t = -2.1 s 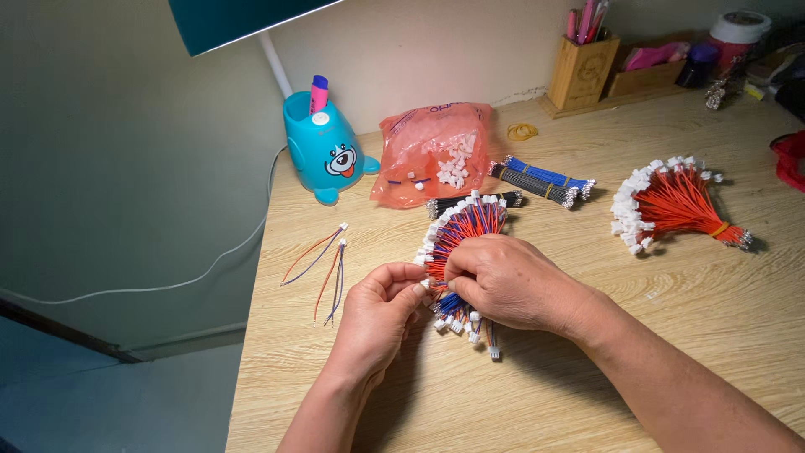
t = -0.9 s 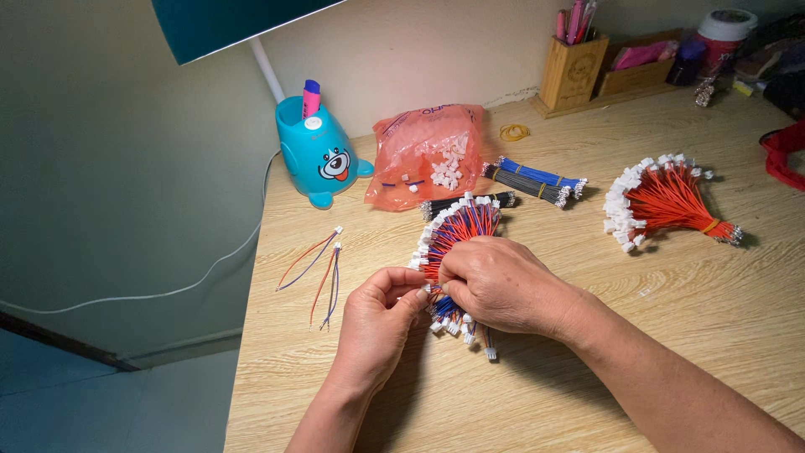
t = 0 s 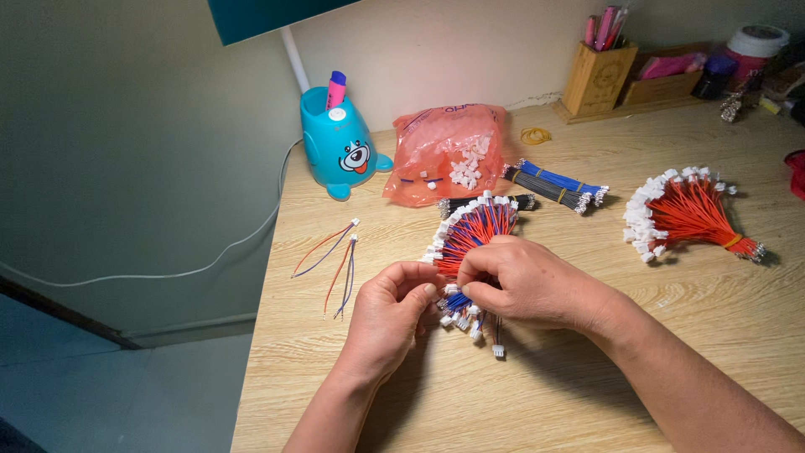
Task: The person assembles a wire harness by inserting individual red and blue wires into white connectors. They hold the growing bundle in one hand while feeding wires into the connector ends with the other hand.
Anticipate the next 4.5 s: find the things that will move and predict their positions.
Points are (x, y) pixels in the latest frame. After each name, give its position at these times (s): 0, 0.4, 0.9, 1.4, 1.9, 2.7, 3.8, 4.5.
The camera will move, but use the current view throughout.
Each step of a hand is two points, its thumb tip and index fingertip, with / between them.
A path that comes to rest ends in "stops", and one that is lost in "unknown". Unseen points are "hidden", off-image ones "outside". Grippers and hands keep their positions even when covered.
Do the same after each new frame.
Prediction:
left hand: (435, 289)/(440, 276) (423, 287)/(434, 271) (412, 288)/(426, 275) (426, 276)/(424, 273) (434, 278)/(428, 264) (439, 304)/(441, 294) (433, 313)/(441, 301) (446, 307)/(445, 295)
right hand: (472, 287)/(466, 290) (461, 292)/(468, 294) (465, 295)/(471, 292) (461, 295)/(471, 294) (459, 287)/(465, 288) (464, 293)/(468, 292) (464, 299)/(482, 299) (473, 297)/(477, 304)

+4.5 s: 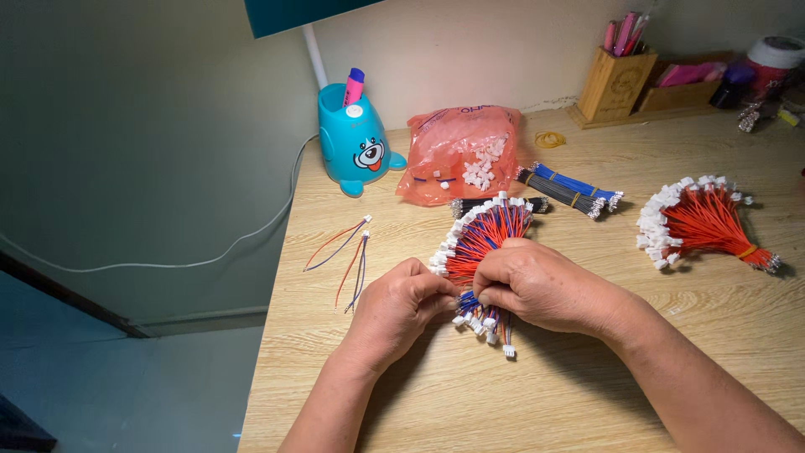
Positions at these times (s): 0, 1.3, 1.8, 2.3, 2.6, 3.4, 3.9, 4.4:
left hand: (457, 304)/(456, 293) (450, 285)/(462, 277) (456, 304)/(469, 281) (448, 285)/(462, 271) (451, 292)/(463, 282) (436, 303)/(445, 295) (444, 294)/(446, 292) (434, 286)/(445, 286)

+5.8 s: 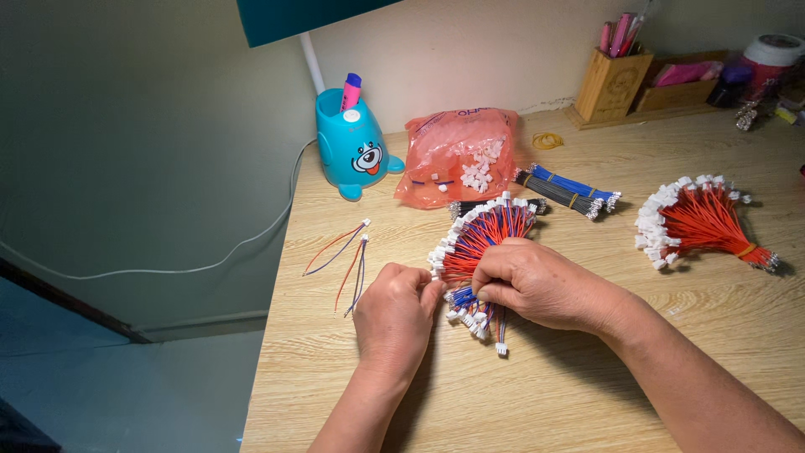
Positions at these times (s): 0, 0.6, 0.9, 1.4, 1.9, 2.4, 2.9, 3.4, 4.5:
left hand: (441, 283)/(430, 285) (451, 284)/(445, 286) (447, 280)/(447, 269) (447, 281)/(450, 275) (450, 280)/(448, 274) (446, 274)/(447, 263) (448, 276)/(450, 266) (451, 277)/(453, 267) (459, 276)/(457, 267)
right hand: (478, 294)/(481, 297) (475, 289)/(482, 294) (476, 289)/(480, 290) (469, 282)/(474, 285) (468, 278)/(475, 279) (476, 274)/(478, 275) (475, 274)/(479, 276) (472, 274)/(480, 278) (470, 275)/(484, 281)

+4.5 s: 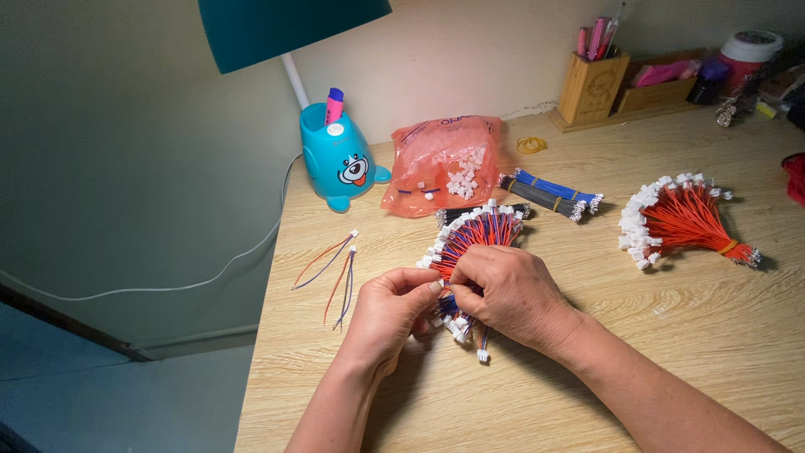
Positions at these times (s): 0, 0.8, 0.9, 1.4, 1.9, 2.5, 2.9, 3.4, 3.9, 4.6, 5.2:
left hand: (444, 285)/(442, 276) (418, 280)/(421, 269) (419, 282)/(422, 269) (423, 284)/(424, 272) (421, 294)/(423, 282) (425, 308)/(430, 292) (427, 302)/(435, 295) (426, 293)/(431, 293) (419, 292)/(430, 289) (424, 301)/(428, 289) (425, 298)/(421, 291)

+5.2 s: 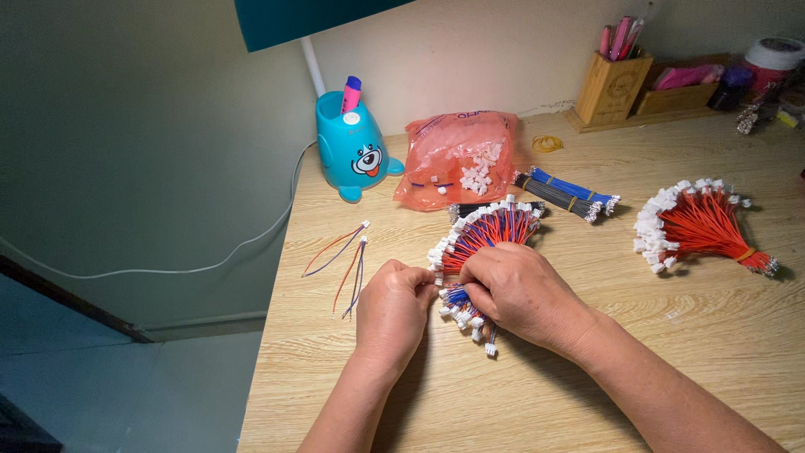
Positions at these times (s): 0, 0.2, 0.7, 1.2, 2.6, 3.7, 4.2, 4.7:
left hand: (435, 291)/(432, 284) (437, 289)/(433, 282) (447, 289)/(446, 283) (443, 281)/(451, 273) stops

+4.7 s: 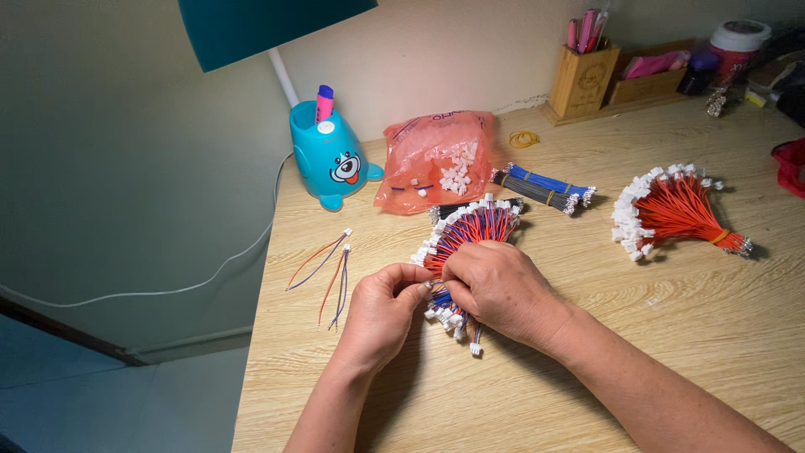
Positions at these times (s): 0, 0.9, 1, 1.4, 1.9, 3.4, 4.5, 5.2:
left hand: (430, 289)/(436, 275) (435, 290)/(443, 275) (436, 289)/(444, 275) (438, 291)/(445, 272) (410, 291)/(413, 288) (422, 305)/(427, 293) (422, 295)/(424, 292) (426, 303)/(432, 299)
right hand: (445, 278)/(460, 284) (445, 280)/(460, 286) (446, 281)/(460, 287) (445, 283)/(459, 286) (444, 279)/(456, 285) (437, 294)/(470, 303) (449, 295)/(458, 294) (454, 294)/(459, 293)

